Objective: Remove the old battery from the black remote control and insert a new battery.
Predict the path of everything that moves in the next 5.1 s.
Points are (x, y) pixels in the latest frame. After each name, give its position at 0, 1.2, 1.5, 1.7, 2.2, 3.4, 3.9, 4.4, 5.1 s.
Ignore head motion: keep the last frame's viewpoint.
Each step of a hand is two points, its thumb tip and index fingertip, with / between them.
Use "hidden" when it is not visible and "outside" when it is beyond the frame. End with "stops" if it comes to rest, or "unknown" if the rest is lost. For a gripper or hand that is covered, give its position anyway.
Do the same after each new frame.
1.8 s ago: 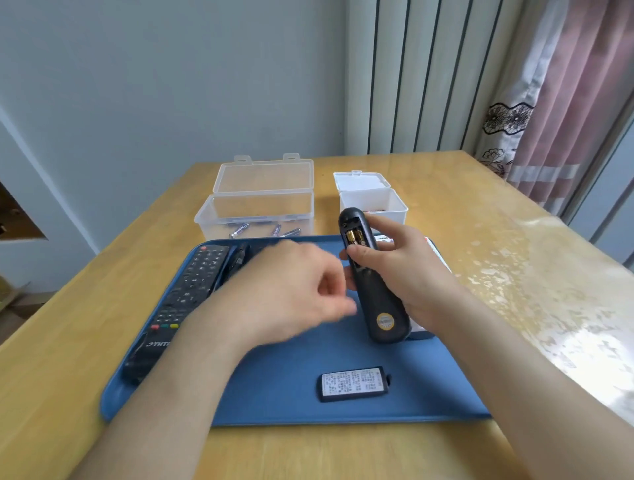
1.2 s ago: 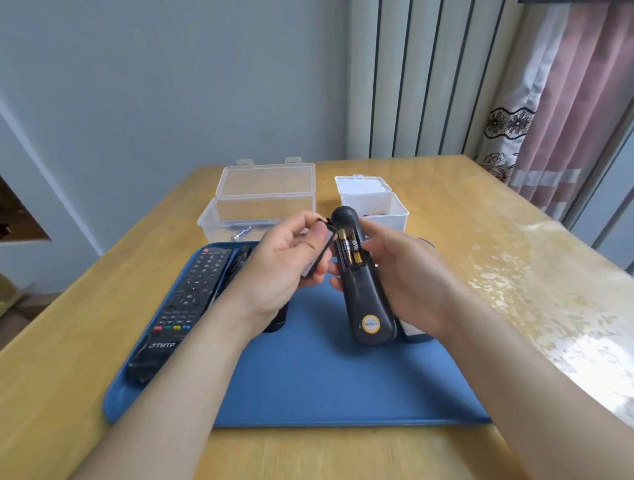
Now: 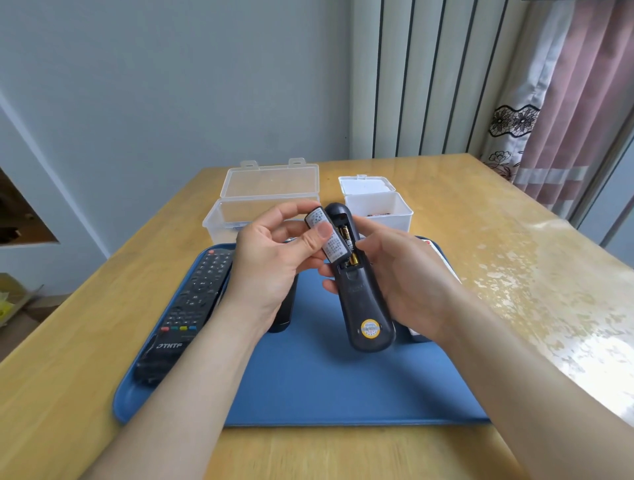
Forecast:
remote with black back, round sticker and grey keypad: (357, 279) (361, 275) (360, 274) (357, 277) (358, 275) (356, 266) (348, 279) (329, 245) (358, 291)
small battery cover with white label: (328, 235) (356, 242) (351, 243) (350, 249) (351, 239) (348, 222) (329, 241) (324, 231) hidden
left hand: (331, 226)/(323, 207) (368, 271)/(361, 218) (359, 268)/(354, 223) (362, 273)/(355, 226) (361, 268)/(349, 219) (359, 239)/(353, 198) (334, 243)/(322, 202) (323, 212)/(316, 185) (353, 279)/(362, 268)
right hand: (349, 251)/(318, 223) (362, 245)/(336, 221) (359, 243)/(332, 221) (357, 245)/(328, 223) (359, 240)/(331, 214) (348, 220)/(324, 203) (326, 238)/(307, 215) (321, 245)/(314, 195) (384, 266)/(384, 237)

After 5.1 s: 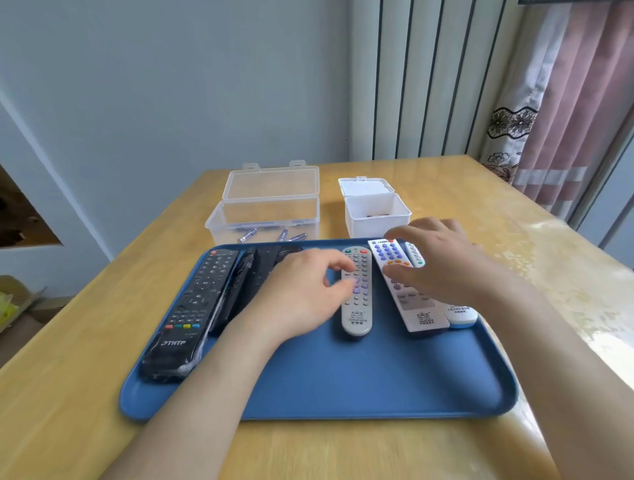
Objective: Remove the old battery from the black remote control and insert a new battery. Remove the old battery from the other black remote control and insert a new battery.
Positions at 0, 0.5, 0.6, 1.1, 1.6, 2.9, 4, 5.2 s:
remote with black back, round sticker and grey keypad: (357, 290) (364, 273) (366, 278) (359, 255) stops
slim black remote with rounded back: (287, 257) (287, 257) (287, 257) (312, 270) (342, 236) (330, 254) (331, 248) (358, 265)
long curved black battery cover: hidden hidden hidden hidden (342, 270) (337, 289) (344, 283) (351, 227)
left hand: (352, 278)/(361, 267) (386, 294)/(360, 262) (383, 286)/(364, 265) (317, 291)/(304, 277) (332, 223)/(352, 223) (329, 232)/(335, 237) (322, 206)/(336, 246) (364, 257)/(371, 261)
right hand: (382, 265)/(382, 237) (388, 267)/(391, 263) (388, 255)/(390, 259) (344, 282)/(352, 282) (340, 227)/(320, 211) (327, 239)/(308, 233) (338, 223)/(306, 257) (355, 216)/(337, 227)

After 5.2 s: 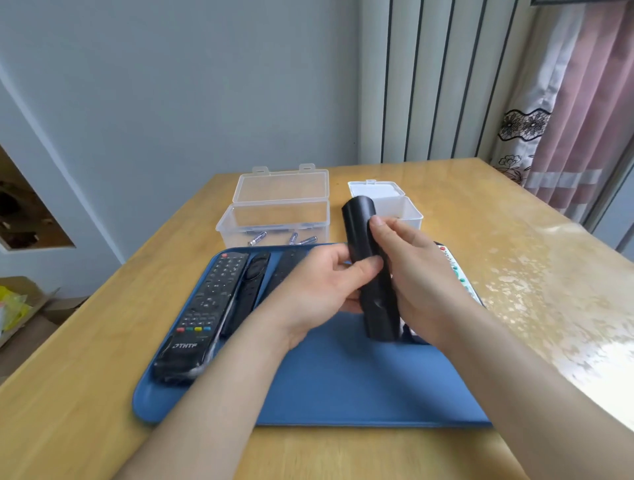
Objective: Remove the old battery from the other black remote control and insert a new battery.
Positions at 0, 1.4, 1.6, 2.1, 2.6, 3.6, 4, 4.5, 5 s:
slim black remote with rounded back: (371, 269) (329, 290) (331, 290) (320, 286) (365, 265) (355, 266) (385, 242) (400, 246) (399, 238)
long curved black battery cover: (363, 231) (312, 269) (309, 271) (303, 276) (300, 223) (376, 383) stops
purple AAA battery: hidden hidden hidden hidden (338, 240) hidden hidden (384, 272) (378, 272)
purple AAA battery: hidden hidden hidden hidden (345, 234) (315, 263) (345, 274) (397, 275) (387, 276)
left hand: (377, 261)/(383, 265) (312, 210)/(295, 250) (332, 218)/(300, 252) (303, 205)/(284, 254) (295, 202)/(287, 208) (316, 233)/(331, 236) (347, 250)/(365, 240) (369, 286)/(381, 254) (370, 289)/(376, 263)
right hand: (367, 219)/(350, 231) (316, 291)/(299, 280) (311, 288)/(296, 282) (315, 296)/(301, 291) (347, 266)/(344, 253) (354, 261)/(347, 247) (364, 219)/(351, 233) (379, 216)/(367, 244) (405, 195)/(369, 229)

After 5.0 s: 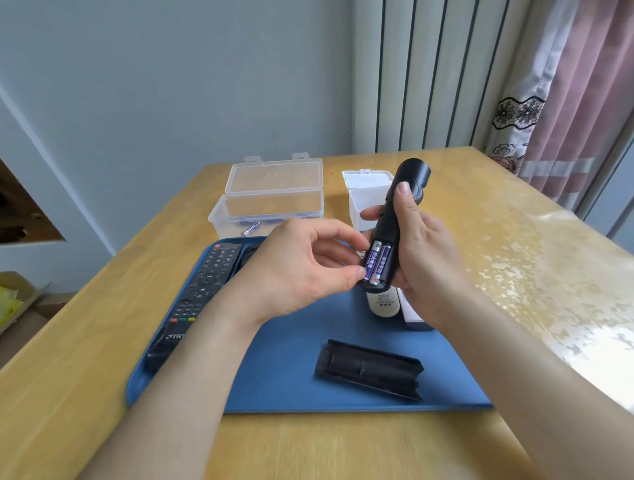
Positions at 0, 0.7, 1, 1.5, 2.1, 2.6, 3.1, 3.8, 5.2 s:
slim black remote with rounded back: (393, 226) (390, 233) (385, 239) (381, 244) (390, 237) (402, 226) (396, 217) (388, 217) (390, 231)
purple AAA battery: (372, 260) (375, 265) (376, 273) (376, 278) (382, 264) (383, 255) (362, 256) hidden (335, 249)
purple AAA battery: (381, 264) (386, 265) (385, 271) (385, 276) (393, 262) (393, 253) (372, 258) (357, 259) (391, 260)
left hand: (364, 277)/(370, 251) (363, 275)/(362, 243) (372, 283)/(380, 260) (379, 290)/(378, 269) (370, 269)/(389, 254) (376, 251)/(391, 239) (359, 265)/(373, 243) (365, 229)/(359, 247) (390, 266)/(390, 252)
right hand: (399, 182)/(363, 217) (396, 190)/(359, 228) (386, 195)/(351, 237) (379, 198)/(358, 249) (392, 198)/(358, 239) (413, 191)/(366, 219) (406, 185)/(370, 215) (397, 188)/(365, 213) (398, 192)/(355, 227)

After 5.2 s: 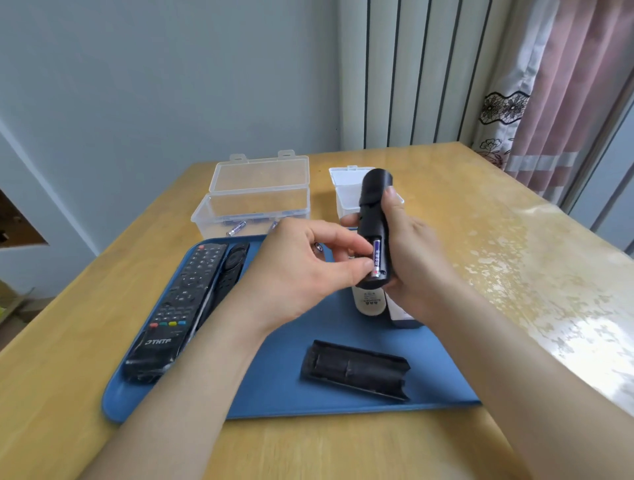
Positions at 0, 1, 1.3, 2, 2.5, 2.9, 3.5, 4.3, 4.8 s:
slim black remote with rounded back: (374, 229) (344, 257) (323, 225) (354, 264) (354, 278) (358, 286) (344, 277) (393, 219) (346, 224)
purple AAA battery: (318, 247) hidden hidden hidden (294, 232) (317, 249) (287, 256) hidden hidden
purple AAA battery: (376, 257) (376, 287) (361, 215) (351, 209) (345, 226) (355, 231) (290, 229) hidden hidden
left hand: (373, 264)/(374, 249) (341, 225)/(324, 213) (297, 211)/(292, 229) (343, 233)/(326, 277) (352, 234)/(348, 185) (358, 244)/(365, 191) (292, 215)/(312, 212) (362, 184)/(378, 174) (262, 190)/(282, 195)
right hand: (382, 188)/(340, 225) (336, 209)/(303, 260) (354, 212)/(351, 218) (343, 212)/(331, 220) (339, 212)/(323, 234) (353, 224)/(341, 239) (340, 230)/(326, 224) (396, 178)/(378, 178) (359, 180)/(337, 191)

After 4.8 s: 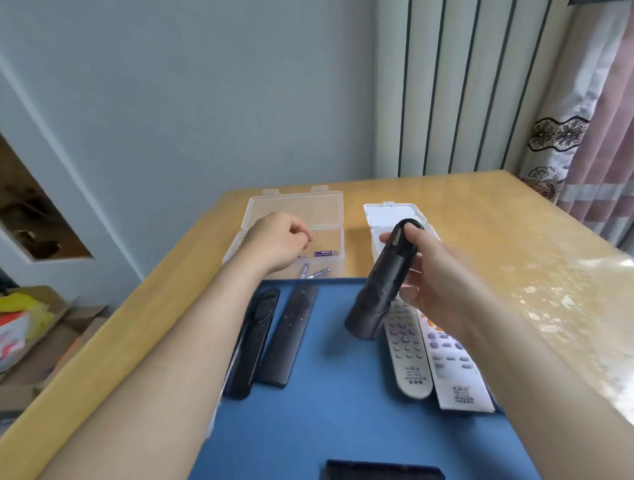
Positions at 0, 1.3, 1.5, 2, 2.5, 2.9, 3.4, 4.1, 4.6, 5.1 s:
slim black remote with rounded back: (384, 279) (342, 309) (340, 310) (337, 313) (356, 293) (380, 310) (409, 349) (387, 366) (396, 352) (386, 351)
purple AAA battery: hidden hidden hidden hidden (315, 219) (324, 269) (368, 305) (381, 300) (389, 297) (390, 296)
purple AAA battery: hidden hidden hidden hidden hidden (320, 290) (342, 324) (352, 325) (360, 326) (360, 323)
left hand: (295, 233)/(315, 239) (310, 262)/(309, 258) (302, 257)/(311, 256) (337, 250)/(333, 270) (318, 180)/(321, 213) (321, 271)/(337, 245) (349, 294)/(354, 287) (354, 297)/(366, 296) (385, 327)/(390, 299) (375, 325)/(387, 297)
right hand: (400, 231)/(375, 242) (363, 264)/(352, 251) (362, 266)/(351, 257) (358, 267)/(344, 262) (371, 241)/(362, 249) (336, 253)/(329, 263) (368, 291)/(381, 279) (359, 291)/(353, 296) (403, 269)/(366, 281) (394, 275)/(362, 277)

